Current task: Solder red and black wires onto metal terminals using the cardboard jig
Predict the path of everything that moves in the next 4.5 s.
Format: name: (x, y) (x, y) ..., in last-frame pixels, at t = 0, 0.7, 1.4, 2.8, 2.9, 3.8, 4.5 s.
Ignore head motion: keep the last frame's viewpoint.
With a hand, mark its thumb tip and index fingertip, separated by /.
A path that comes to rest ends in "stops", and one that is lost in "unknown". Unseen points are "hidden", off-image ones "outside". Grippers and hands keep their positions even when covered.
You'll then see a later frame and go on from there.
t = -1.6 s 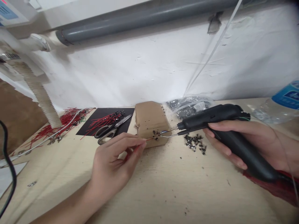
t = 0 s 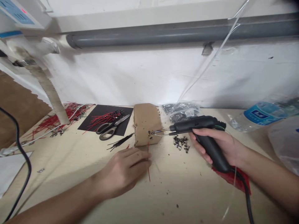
single red wire: (149, 163) (149, 163) (149, 163) (151, 166) (151, 167) (151, 170) (152, 170)
left hand: (143, 166)/(152, 166) (144, 166)/(152, 165) (143, 165)/(152, 165) (148, 172)/(154, 168) (148, 172)/(154, 168) (152, 172)/(155, 172) (150, 173)/(156, 171)

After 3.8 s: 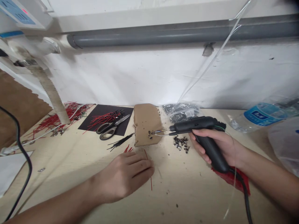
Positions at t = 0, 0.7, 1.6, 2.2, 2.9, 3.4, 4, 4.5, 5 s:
single red wire: (150, 170) (151, 170) hidden hidden hidden (142, 133) (140, 130) hidden hidden
left hand: (152, 172)/(155, 172) (150, 173)/(155, 171) (149, 150)/(151, 137) (147, 149)/(151, 138) (144, 149)/(148, 137) (146, 148)/(149, 134) (135, 136)/(141, 131) (131, 125)/(138, 120) unknown

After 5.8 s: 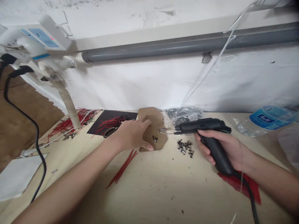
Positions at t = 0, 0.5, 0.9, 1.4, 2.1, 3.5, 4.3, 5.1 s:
left hand: (152, 148)/(151, 126) (154, 149)/(152, 121) (154, 149)/(152, 121) (155, 150)/(152, 121) (155, 149)/(152, 123) (150, 141)/(153, 146) (153, 139)/(157, 139) (150, 140)/(155, 139)

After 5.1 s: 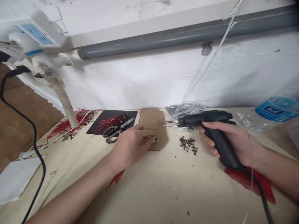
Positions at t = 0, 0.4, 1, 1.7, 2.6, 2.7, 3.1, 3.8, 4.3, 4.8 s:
brown cardboard jig: (153, 128) (153, 128) (153, 128) (153, 128) (153, 128) (153, 128) (153, 128) (152, 131) (150, 136) (149, 136)
left hand: (150, 138)/(156, 137) (152, 141)/(156, 143) (148, 141)/(154, 143) (150, 144)/(155, 148) (150, 143)/(154, 144) (150, 141)/(153, 143) (160, 149)/(153, 139) (155, 153)/(151, 144) (142, 158)/(149, 146) (136, 145)/(137, 146)

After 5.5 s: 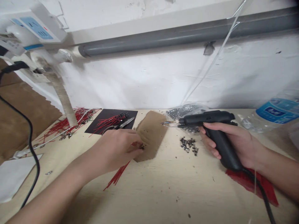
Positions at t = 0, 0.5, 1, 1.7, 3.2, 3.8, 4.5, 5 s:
brown cardboard jig: (149, 136) (149, 136) (149, 136) (148, 137) (142, 135) (139, 153) (159, 164) (159, 164)
small metal terminal: hidden (153, 138) (153, 138) (153, 138) (147, 140) (142, 159) (158, 174) (158, 174)
left hand: (139, 148)/(138, 151) (150, 140)/(153, 137) (149, 138)/(138, 126) (133, 129)/(133, 132) (131, 123)/(130, 128) (137, 132)/(131, 142) (142, 129)/(140, 130) (128, 143)/(122, 143)
right hand: (203, 123)/(204, 133) (203, 123)/(205, 133) (202, 123)/(205, 133) (203, 123)/(204, 133) (203, 123)/(203, 133) (210, 121)/(209, 131) stops

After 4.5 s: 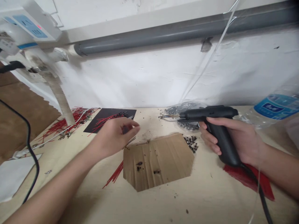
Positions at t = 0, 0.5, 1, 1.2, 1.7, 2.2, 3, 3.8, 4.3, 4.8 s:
bundle of black wires: (130, 141) (130, 141) (129, 139) (132, 138) (147, 126) (144, 129) stops
bundle of red wires: (115, 175) (115, 175) (115, 175) (115, 175) (115, 175) (115, 175) (120, 149) (116, 151) (116, 151) hidden
small metal terminal: (157, 172) (157, 172) (157, 172) (157, 172) (157, 172) (157, 172) (157, 172) (156, 173) (156, 156) (154, 151)
left hand: (140, 127)/(139, 129) (127, 141)/(121, 142) (123, 142)/(124, 144) (125, 140)/(127, 143) (142, 128)/(143, 129) (118, 151)/(121, 146) (117, 150)/(117, 153) (150, 173)/(156, 178) (152, 158)/(154, 163) (146, 144)/(148, 146)

